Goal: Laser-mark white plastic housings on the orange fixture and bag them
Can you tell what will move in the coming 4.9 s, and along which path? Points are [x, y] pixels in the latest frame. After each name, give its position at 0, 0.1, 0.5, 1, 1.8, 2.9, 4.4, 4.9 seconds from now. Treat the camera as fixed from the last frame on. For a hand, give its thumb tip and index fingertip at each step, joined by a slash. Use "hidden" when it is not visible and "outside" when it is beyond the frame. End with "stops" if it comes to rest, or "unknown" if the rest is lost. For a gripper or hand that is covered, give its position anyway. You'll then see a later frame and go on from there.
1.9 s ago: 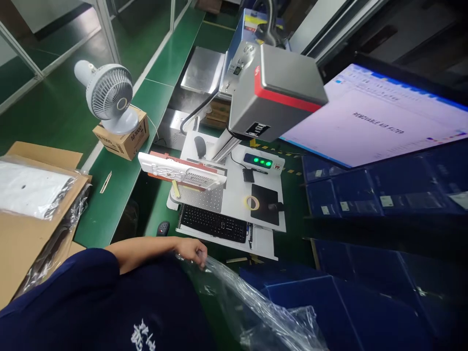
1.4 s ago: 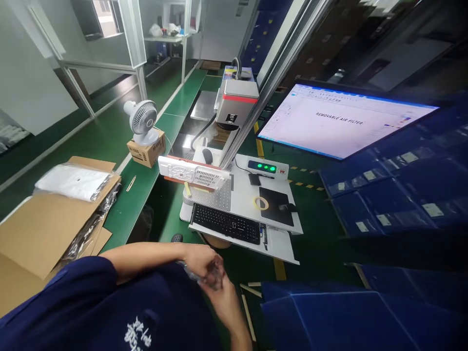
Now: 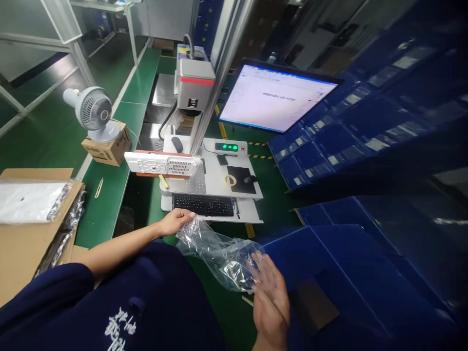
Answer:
white plastic housing: [164, 165] [164, 165] [164, 165] [164, 165] [164, 165] [169, 166] [169, 175] [198, 189]
clear plastic bag: [219, 253] [217, 255] [200, 247] [202, 259] [196, 268] [192, 212] [183, 206] [208, 226]
left hand: [197, 215]/[185, 226] [193, 216]/[183, 227] [181, 222]/[177, 223] unknown
right hand: [259, 281]/[265, 259] [271, 280]/[271, 255] [216, 247]/[222, 250] [212, 251]/[220, 260] [210, 270]/[213, 275] [193, 178]/[204, 179] [198, 186]/[205, 195] [240, 215]/[247, 224]

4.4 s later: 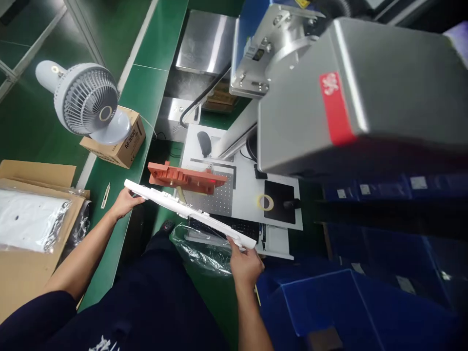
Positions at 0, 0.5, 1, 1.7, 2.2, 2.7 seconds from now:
white plastic housing: [190, 213] [254, 315] outside outside outside outside
clear plastic bag: [203, 253] [243, 328] outside outside outside outside
left hand: [147, 198]/[143, 187] [172, 232]/[170, 207] [190, 269]/[189, 229] outside/[198, 306] outside outside
right hand: [230, 235]/[235, 238] [307, 347]/outside outside outside/[300, 340] outside/[283, 344] outside/[283, 337]

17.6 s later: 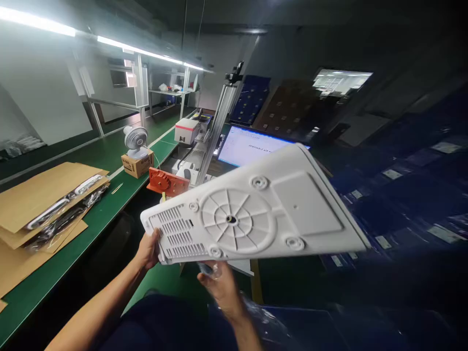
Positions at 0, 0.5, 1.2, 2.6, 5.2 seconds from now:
white plastic housing: [234, 218] [243, 254] [179, 245] [179, 204] [170, 190]
clear plastic bag: [252, 314] [208, 307] [222, 312] [185, 223] [186, 270]
left hand: [158, 228]/[163, 220] [174, 254]/[155, 226] [147, 246]/[132, 241] [152, 185]/[147, 181] [144, 229]/[142, 231]
right hand: [198, 270]/[201, 250] [215, 271]/[218, 265] [235, 274]/[238, 268] [190, 199]/[193, 209] [191, 269]/[187, 271]

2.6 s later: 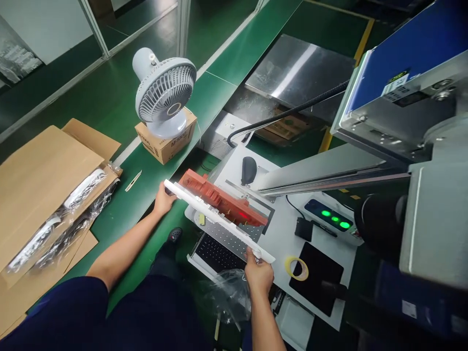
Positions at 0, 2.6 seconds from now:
white plastic housing: [218, 220] [207, 189]
clear plastic bag: [230, 295] [217, 338]
left hand: [180, 196]/[171, 185] [165, 250]/[163, 250]
right hand: [248, 246]/[246, 254] [224, 340]/[218, 340]

